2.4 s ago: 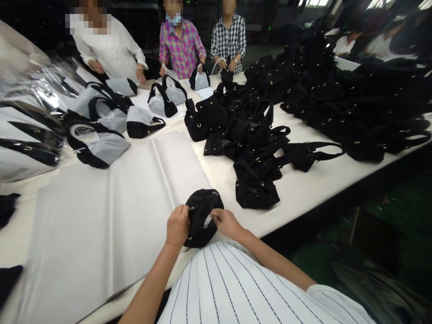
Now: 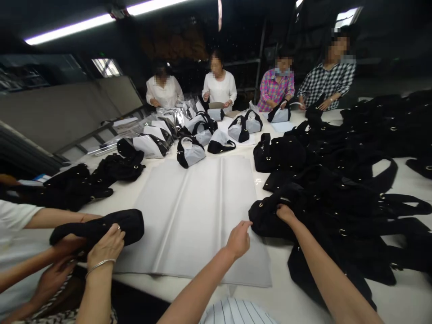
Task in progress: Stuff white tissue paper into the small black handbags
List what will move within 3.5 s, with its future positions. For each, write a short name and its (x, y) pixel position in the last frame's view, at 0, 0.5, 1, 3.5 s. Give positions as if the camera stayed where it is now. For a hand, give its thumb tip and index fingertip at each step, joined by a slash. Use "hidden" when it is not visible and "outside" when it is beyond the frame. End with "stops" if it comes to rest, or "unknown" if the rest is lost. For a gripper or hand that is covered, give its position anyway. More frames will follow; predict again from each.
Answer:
white tissue paper sheet: (196, 216) (196, 216) (196, 216) (223, 226)
left hand: (245, 235)/(253, 224) (213, 275)/(215, 265) (209, 278)/(213, 266) (228, 246)/(219, 236)
right hand: (279, 210)/(276, 210) outside (219, 286)/(222, 287) unknown

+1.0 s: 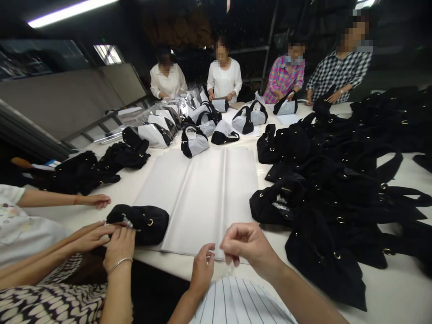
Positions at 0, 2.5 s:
white tissue paper sheet: (199, 198) (225, 212)
left hand: (212, 254)/(215, 245) (229, 230)/(221, 220)

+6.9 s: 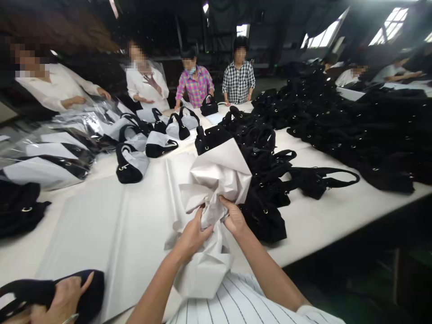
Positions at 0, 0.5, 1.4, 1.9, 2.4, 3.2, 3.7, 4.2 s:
white tissue paper sheet: (212, 207) (267, 199) (258, 204) (251, 212) (264, 218) (263, 253) (256, 254) (273, 265)
left hand: (212, 225)/(209, 207) (248, 241)/(233, 194) (245, 256)/(244, 231) (233, 243)/(230, 233) (249, 236)/(250, 239) (244, 235)/(247, 236) (250, 244)/(252, 246) (246, 248)/(254, 246)
right hand: (217, 199)/(220, 192) (266, 207)/(265, 197) (269, 212)/(263, 203) (260, 224)/(253, 226) (244, 245)/(240, 210) (269, 265)/(255, 230) (249, 263)/(244, 255) (246, 271)/(241, 254)

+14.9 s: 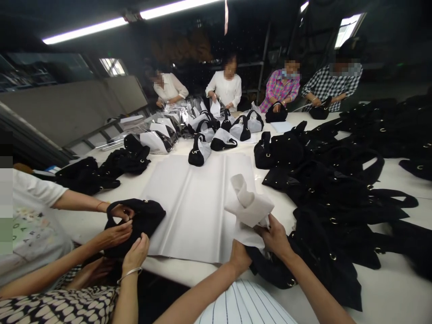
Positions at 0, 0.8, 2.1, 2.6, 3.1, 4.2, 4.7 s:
small black handbag: (271, 265) (269, 254) (266, 255) (268, 246) (269, 247) (279, 251) (277, 253)
white tissue paper sheet: (248, 210) (276, 210) (255, 224) (261, 241) hidden hidden hidden
left hand: (149, 245)/(156, 236) (256, 231)/(254, 224) (251, 227)/(252, 223) (254, 227)/(256, 223) (256, 228)/(257, 221) (267, 227)/(270, 228) (273, 238)/(266, 224)
right hand: (261, 224)/(260, 215) (283, 235)/(284, 221) (275, 240)/(268, 236) (265, 250)/(265, 251) unknown

